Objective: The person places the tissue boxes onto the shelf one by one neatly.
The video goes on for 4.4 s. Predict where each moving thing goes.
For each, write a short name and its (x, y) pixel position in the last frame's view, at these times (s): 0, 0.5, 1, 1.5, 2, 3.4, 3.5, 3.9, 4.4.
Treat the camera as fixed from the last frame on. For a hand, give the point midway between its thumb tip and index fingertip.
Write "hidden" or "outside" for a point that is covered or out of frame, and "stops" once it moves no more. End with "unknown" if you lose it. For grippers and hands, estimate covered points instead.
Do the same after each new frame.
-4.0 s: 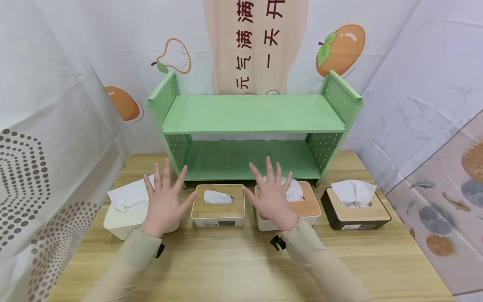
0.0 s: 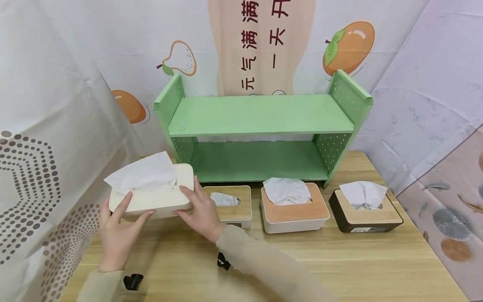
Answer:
cream tissue box: (152, 191) (162, 183) (181, 161) (207, 136) (215, 123) (214, 101) stops
left hand: (137, 206) (144, 199) (157, 181) (185, 151) (196, 134) (196, 97) (197, 95) (196, 92) (195, 90)
right hand: (174, 201) (185, 192) (205, 172) (230, 148) (236, 132) (230, 98) (230, 96) (229, 93) (230, 91)

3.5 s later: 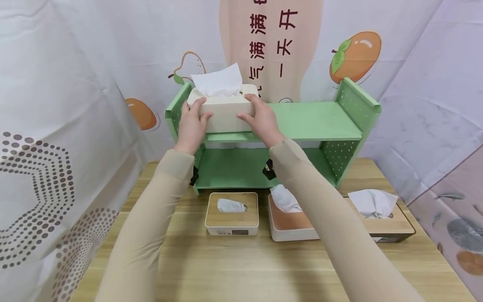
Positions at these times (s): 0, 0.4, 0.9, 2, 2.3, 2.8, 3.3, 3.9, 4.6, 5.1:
left hand: (206, 103) (206, 100) (205, 98) (226, 162) (227, 175) (226, 195) (221, 206) (218, 222) stops
right hand: (238, 104) (237, 101) (239, 99) (249, 162) (251, 177) (249, 200) (239, 212) (241, 219) stops

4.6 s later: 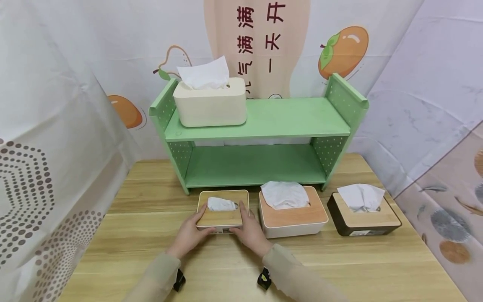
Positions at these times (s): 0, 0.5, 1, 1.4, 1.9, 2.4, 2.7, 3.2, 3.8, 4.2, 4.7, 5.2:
small white tissue box with bamboo lid: (223, 211) (223, 212) (223, 212) (219, 209) (215, 201) (216, 186) (226, 175) (255, 148) (279, 129) (283, 126) (286, 117) (285, 112)
left hand: (208, 218) (208, 218) (207, 218) (204, 216) (197, 210) (198, 199) (208, 189) (237, 165) (260, 145) (264, 139) (267, 124) (267, 116)
right hand: (233, 217) (233, 217) (233, 216) (230, 213) (226, 206) (230, 196) (240, 187) (271, 165) (295, 143) (298, 137) (302, 119) (301, 111)

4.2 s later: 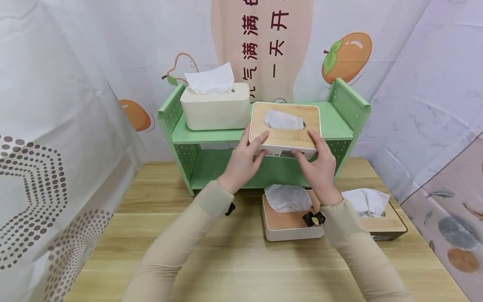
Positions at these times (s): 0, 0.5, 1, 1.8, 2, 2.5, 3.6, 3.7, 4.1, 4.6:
small white tissue box with bamboo lid: (285, 129) (288, 121) (287, 116) (285, 109) stops
left hand: (267, 142) (270, 127) (270, 120) (269, 112) (268, 111) (268, 109) (273, 115) (273, 117) (273, 138) (275, 174)
right hand: (300, 140) (304, 123) (304, 115) (303, 109) (302, 109) (302, 108) (305, 108) (305, 110) (302, 136) (300, 171)

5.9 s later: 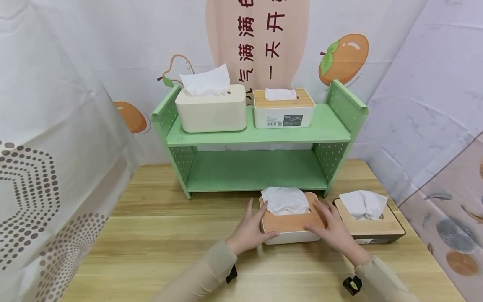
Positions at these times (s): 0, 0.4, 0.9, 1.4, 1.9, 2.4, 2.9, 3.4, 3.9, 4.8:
white tissue box with orange-brown wooden lid: (292, 217) (292, 217) (292, 217) (291, 217) (285, 211) (267, 200) (247, 195) (233, 195) (222, 191) (220, 179)
left hand: (272, 219) (272, 219) (272, 219) (270, 218) (263, 212) (245, 203) (226, 197) (212, 198) (202, 194) (201, 177)
right hand: (310, 214) (310, 216) (310, 217) (308, 216) (302, 210) (285, 203) (263, 199) (247, 197) (236, 192) (232, 176)

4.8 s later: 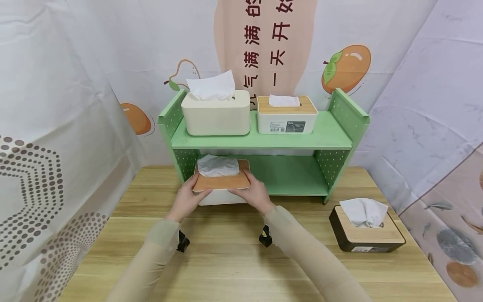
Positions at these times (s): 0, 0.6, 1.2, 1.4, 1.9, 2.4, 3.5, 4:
white tissue box with orange-brown wooden lid: (222, 182) (222, 182) (222, 182) (222, 182) (221, 178) (221, 170) stops
left hand: (203, 180) (201, 183) (210, 215) (211, 215) (212, 210) (213, 198) (220, 199) (233, 209)
right hand: (234, 179) (238, 184) (242, 211) (241, 214) (239, 212) (239, 199) (246, 199) (261, 207)

